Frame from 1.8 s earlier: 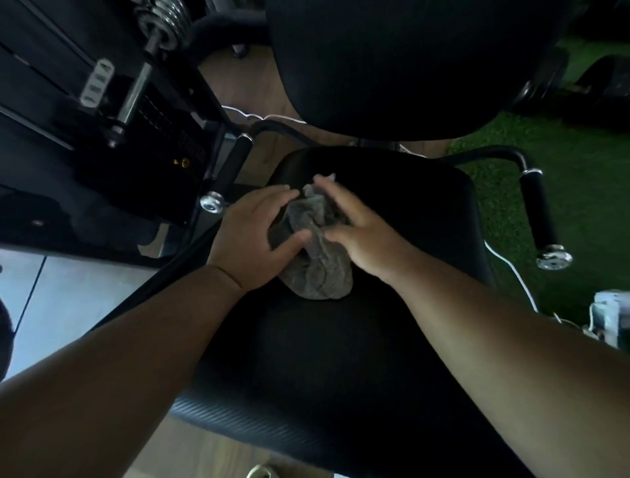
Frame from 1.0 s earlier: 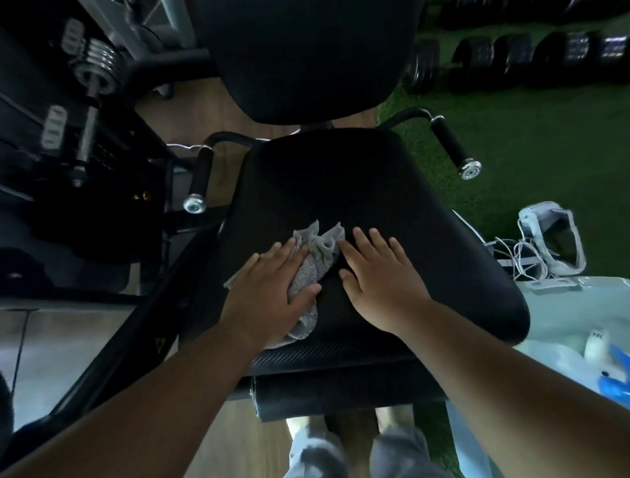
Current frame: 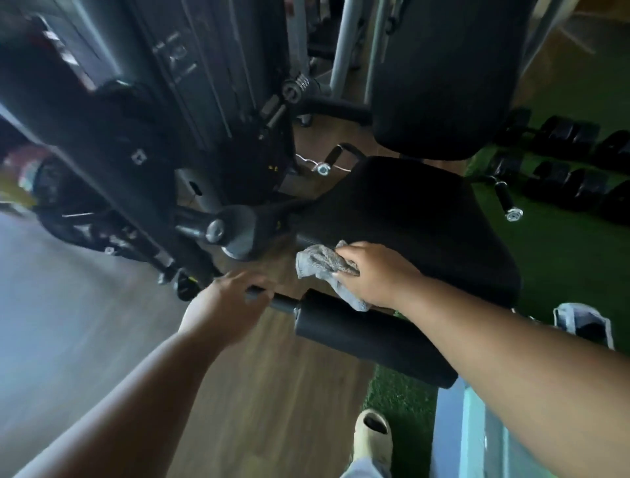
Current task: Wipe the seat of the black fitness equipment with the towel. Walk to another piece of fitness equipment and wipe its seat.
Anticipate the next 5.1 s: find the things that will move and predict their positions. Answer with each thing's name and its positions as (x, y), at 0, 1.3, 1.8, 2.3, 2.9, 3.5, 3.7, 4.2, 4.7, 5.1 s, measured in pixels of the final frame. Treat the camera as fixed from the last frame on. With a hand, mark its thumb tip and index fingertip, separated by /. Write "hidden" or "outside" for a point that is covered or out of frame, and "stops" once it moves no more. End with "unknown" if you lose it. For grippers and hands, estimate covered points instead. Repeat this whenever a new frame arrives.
gray towel: (328, 267) outside outside outside outside outside outside outside outside outside
left hand: (266, 290)/(270, 274) outside unknown
right hand: (334, 271)/(334, 258) outside outside outside outside outside outside outside outside outside

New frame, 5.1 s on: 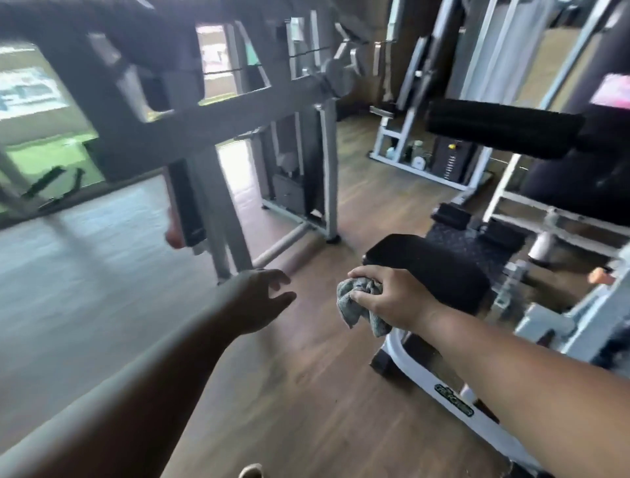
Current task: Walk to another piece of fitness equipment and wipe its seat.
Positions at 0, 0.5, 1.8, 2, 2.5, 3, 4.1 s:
gray towel: (358, 301) (415, 274) (458, 291) (455, 291) (440, 288) (432, 285) (426, 275)
left hand: (298, 291)/(295, 281) (390, 246)/(391, 245) (407, 268)/(408, 257) (406, 269)/(408, 257) (403, 266)/(408, 258) stops
right hand: (355, 292)/(350, 274) (412, 263)/(419, 255) (454, 292)/(457, 285) (453, 290)/(452, 285) (437, 291)/(439, 288) (434, 290)/(432, 288) (426, 280)/(422, 282)

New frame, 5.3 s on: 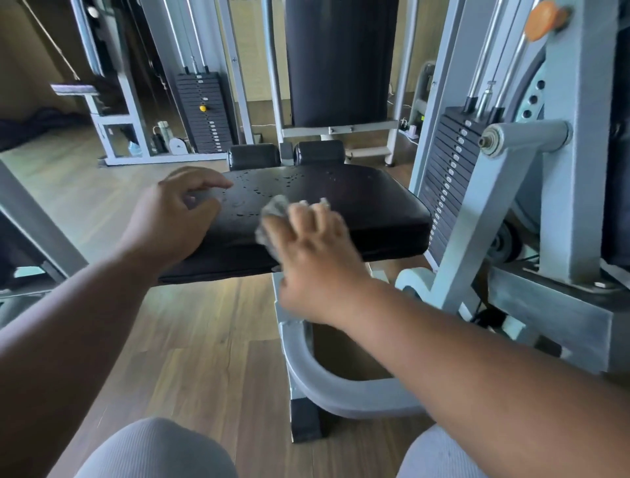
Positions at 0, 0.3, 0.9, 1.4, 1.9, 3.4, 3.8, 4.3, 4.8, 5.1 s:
gray towel: (278, 223) (245, 233) (199, 236) (166, 229) (275, 211) (300, 178) (306, 171) (303, 164) (288, 172) (328, 171)
left hand: (214, 197)/(232, 181) (221, 256)/(217, 198) (219, 247)/(202, 220) (179, 220)/(176, 212) (277, 192)/(289, 198) (236, 193)/(216, 187) stops
right hand: (291, 267)/(280, 220) (262, 271)/(260, 181) (285, 277)/(299, 195) (280, 270)/(302, 215) (275, 239)/(294, 189) (299, 186)/(295, 184) (300, 184)/(295, 178) (298, 182)/(293, 180) (291, 182)/(281, 179) (327, 172)/(321, 168)

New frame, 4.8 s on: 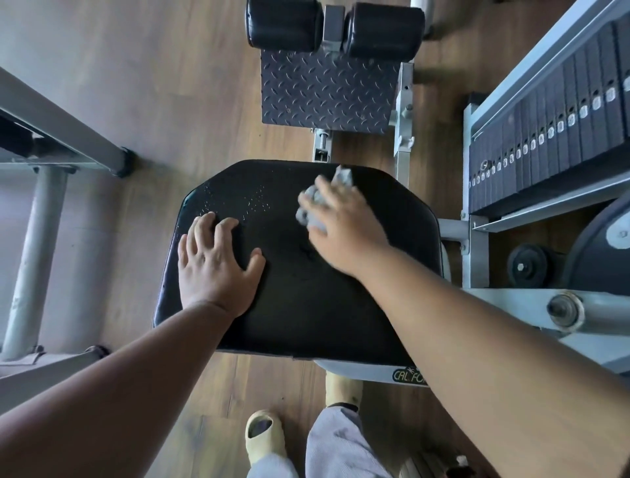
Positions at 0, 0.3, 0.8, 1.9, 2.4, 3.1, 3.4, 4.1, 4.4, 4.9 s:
gray towel: (319, 199) (369, 197) (359, 193) (304, 211) (222, 257) (206, 234) (207, 190) (250, 205) (263, 167) (245, 167)
left hand: (256, 250)/(233, 225) (256, 250)/(233, 225) (256, 250)/(233, 225) (242, 250)/(233, 224) (198, 283)/(208, 255) (216, 250)/(210, 222) (234, 199)/(236, 175) (250, 224)/(258, 198) (286, 187)/(297, 159) (278, 194)/(285, 161)
right hand: (319, 225)/(310, 202) (367, 205)/(363, 180) (359, 207)/(352, 183) (295, 253)/(288, 229) (217, 270)/(231, 210) (312, 234)/(314, 206) (318, 232)/(325, 194) (322, 230)/(327, 194) (321, 230)/(328, 193) (320, 231)/(331, 189)

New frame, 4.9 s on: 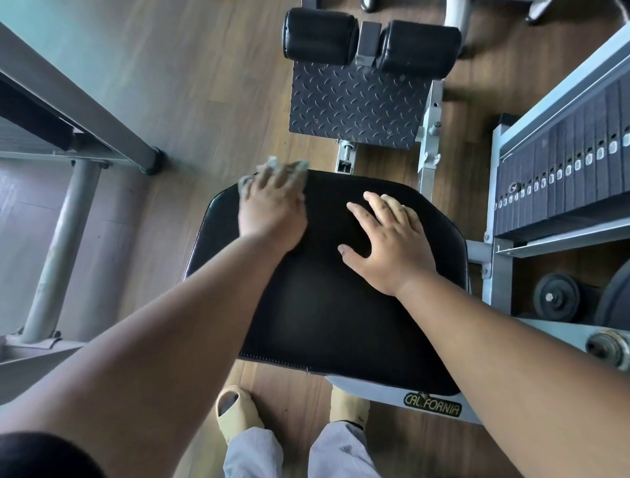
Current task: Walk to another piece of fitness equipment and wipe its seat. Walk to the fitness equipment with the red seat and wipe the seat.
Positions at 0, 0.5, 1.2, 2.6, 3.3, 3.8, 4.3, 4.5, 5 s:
gray towel: (274, 174) (345, 247) (276, 182) (212, 305) (192, 461) hidden hidden hidden hidden
left hand: (304, 203)/(313, 171) (338, 203)/(346, 186) (229, 242)/(214, 210) (153, 331)/(185, 314) outside unknown
right hand: (344, 244)/(357, 202) (345, 234)/(350, 202) (294, 197)/(302, 176) (218, 345)/(226, 309) outside/(198, 417) unknown

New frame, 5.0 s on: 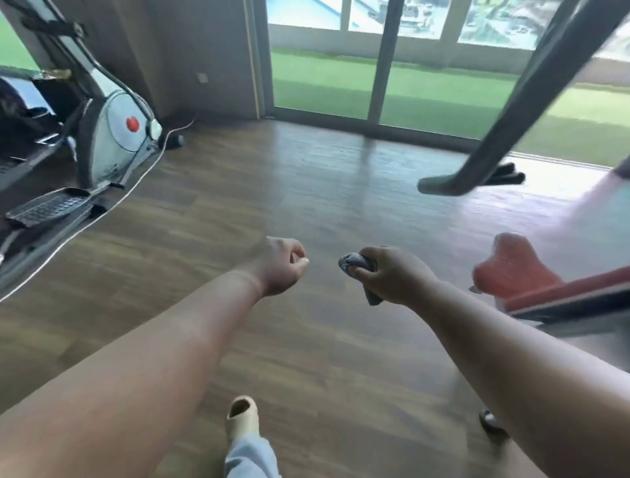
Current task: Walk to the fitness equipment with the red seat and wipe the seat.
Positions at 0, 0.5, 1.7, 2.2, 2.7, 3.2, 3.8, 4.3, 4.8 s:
gray towel: (358, 267) (315, 146) (478, 91) (570, 127) (579, 162) (528, 192) (496, 261) (512, 281) (511, 274)
left hand: (302, 252)/(301, 252) (279, 137)/(280, 142) (462, 76)/(461, 81) (561, 103)/(558, 113) (597, 147)/(596, 156) (551, 184)/(550, 193) (524, 236)/(534, 244) (524, 244)/(533, 252) (525, 243)/(532, 252)
right hand: (345, 261)/(362, 266) (308, 143)/(320, 154) (475, 88)/(478, 96) (570, 121)/(573, 131) (582, 159)/(573, 165) (530, 192)/(521, 192) (500, 258)/(493, 264) (510, 274)/(514, 288) (508, 267)/(514, 279)

